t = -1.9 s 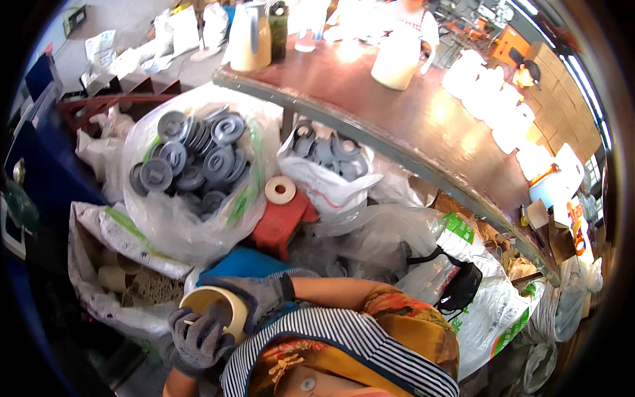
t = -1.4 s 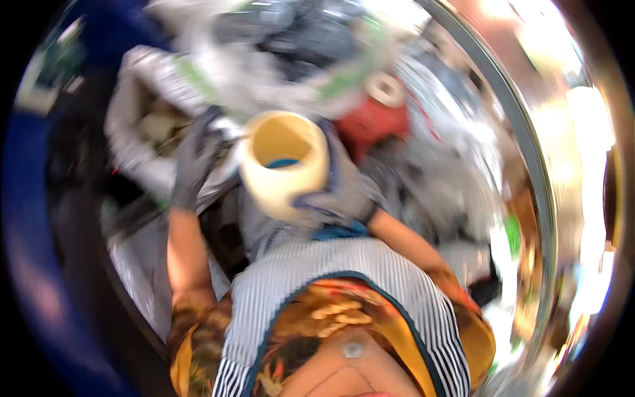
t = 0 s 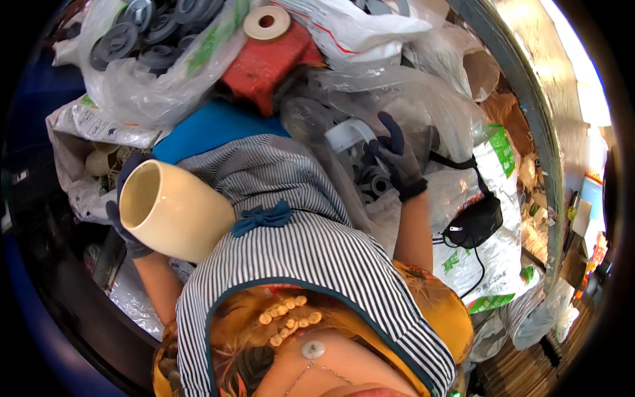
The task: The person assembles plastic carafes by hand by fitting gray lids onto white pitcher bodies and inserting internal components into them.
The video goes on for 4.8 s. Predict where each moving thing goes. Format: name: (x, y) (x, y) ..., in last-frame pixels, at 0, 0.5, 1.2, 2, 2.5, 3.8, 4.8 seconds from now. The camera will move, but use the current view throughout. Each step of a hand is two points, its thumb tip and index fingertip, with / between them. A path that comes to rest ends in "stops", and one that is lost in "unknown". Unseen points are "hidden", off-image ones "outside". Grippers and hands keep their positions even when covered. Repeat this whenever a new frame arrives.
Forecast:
cream plastic pitcher body: (176, 211) (175, 217) (164, 219) (195, 198) (207, 188) (176, 219) (238, 72)
gray pitcher top with spout and handle: (350, 135) (218, 24) (175, 85) (150, 135) (152, 134) (144, 181) (222, 29)
brownish roll with white ring end: (267, 23) (267, 23) (267, 23) (267, 23) (267, 23) (258, 22) outside
left hand: (105, 200)/(131, 161) (124, 207)/(140, 173) (121, 205)/(137, 170) (152, 168)/(162, 146) (155, 163)/(173, 140) (136, 208)/(137, 172) (249, 52)/(213, 7)
right hand: (374, 148)/(374, 124) (248, 92)/(243, 35) (209, 57)/(206, 55) (174, 105)/(178, 112) (172, 110)/(176, 112) (246, 39)/(255, 12) (204, 5)/outside

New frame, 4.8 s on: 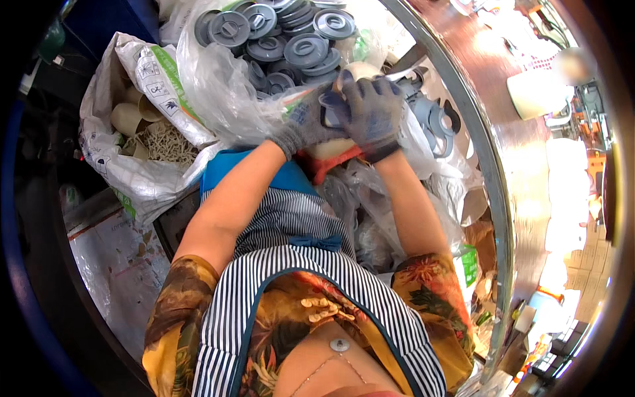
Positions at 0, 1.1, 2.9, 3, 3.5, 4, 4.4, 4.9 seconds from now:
cream plastic pitcher body: (329, 145) (192, 166) (213, 201) (217, 200) (248, 229) (530, 102) hidden hidden
gray pitcher top with spout and handle: (335, 104) (146, 203) (147, 231) (145, 231) (258, 198) (558, 99) hidden hidden
brownish roll with white ring end: (361, 75) hidden (362, 127) stops
left hand: (345, 135)/(338, 81) (136, 198)/(128, 190) (135, 184)/(145, 164) (129, 186)/(137, 162) (225, 229)/(242, 155) (252, 176)/(254, 141) (145, 193)/(143, 188) (114, 227)/(105, 257)
right hand: (358, 94)/(370, 75) (310, 50)/(332, 42) (286, 245)/(271, 157) (285, 242)/(270, 158) (268, 233)/(274, 168) (542, 100)/(549, 113) (356, 144)/(360, 125) (322, 155)/(319, 134)

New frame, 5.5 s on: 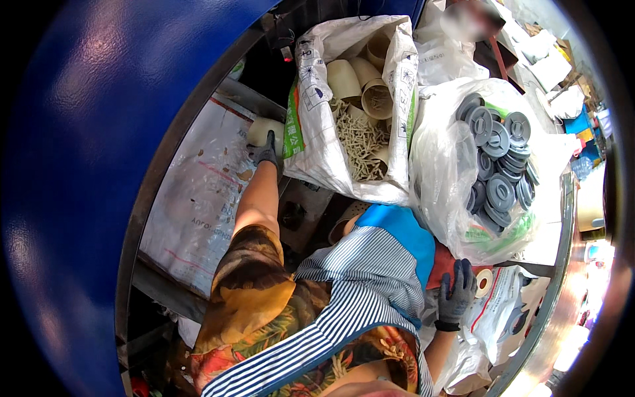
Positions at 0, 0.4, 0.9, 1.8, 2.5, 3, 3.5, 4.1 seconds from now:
cream plastic pitcher body: (265, 134) (265, 144) (392, 248) (410, 268) (376, 262) (383, 272) (385, 266) (385, 274)
gray pitcher top with spout and handle: hidden hidden hidden hidden hidden (407, 327) (485, 231) (439, 246)
left hand: (267, 129)/(248, 147) (263, 133)/(244, 134) (382, 301)/(389, 260) (379, 169)/(391, 156) (414, 235)/(412, 212) (411, 238)/(410, 224) (417, 225)/(425, 222) (415, 212)/(426, 229)
right hand: (447, 276)/(459, 262) (445, 284)/(457, 269) (377, 294)/(433, 223) (405, 307)/(440, 242) (382, 315)/(380, 317) (417, 333)/(409, 331) (486, 262)/(484, 249) (469, 270)/(472, 247)

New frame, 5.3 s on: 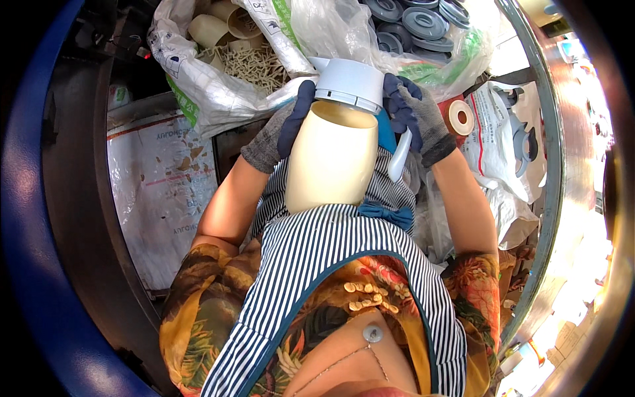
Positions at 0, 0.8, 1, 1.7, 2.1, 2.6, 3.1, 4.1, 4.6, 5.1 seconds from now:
cream plastic pitcher body: (332, 159) (334, 165) (326, 162) (460, 97) (449, 114) (466, 124) (338, 82) (321, 75) (311, 78) (340, 106)
gray pitcher top with spout and handle: (350, 85) (346, 105) (324, 103) (472, 57) (469, 89) (397, 78) (259, 86) (255, 99) (241, 117) (254, 123)
round gray base cap: hidden hidden hidden hidden hidden hidden hidden (430, 51) (424, 48) (429, 85)
brownish roll with white ring end: (458, 117) (458, 117) (458, 117) (478, 137) (596, 150) (495, 152) (458, 114) stops
left hand: (303, 80)/(346, 97) (341, 108)/(344, 91) (314, 112)/(320, 97) (464, 93)/(462, 36) (460, 116)/(467, 63) (520, 107)/(508, 85) (260, 66)/(249, 39) (245, 84)/(232, 64) (224, 92)/(215, 75) (237, 77)/(253, 61)
right hand: (392, 86)/(382, 82) (381, 108)/(380, 89) (424, 103)/(440, 87) (482, 133)/(488, 129) (558, 114)/(568, 103) (505, 151)/(508, 142) (454, 55)/(462, 59) (420, 63)/(425, 47) (414, 56)/(419, 39) (425, 120)/(438, 63)

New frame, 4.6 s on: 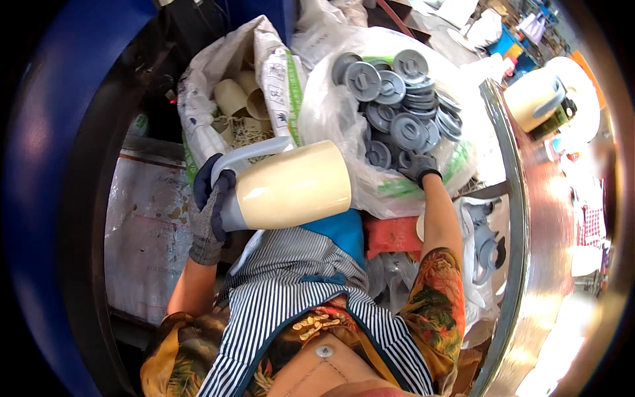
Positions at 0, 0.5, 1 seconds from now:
cream plastic pitcher body: (294, 186) (311, 216) (307, 245)
gray pitcher top with spout and handle: (230, 203) (238, 213) (226, 221)
round gray base cap: (413, 159) (383, 214) (383, 260)
left hand: (222, 180)/(219, 159) (234, 171)/(251, 160) (228, 174)/(244, 158)
right hand: (401, 167)/(410, 149) (372, 244)/(396, 195) (363, 300)/(384, 231)

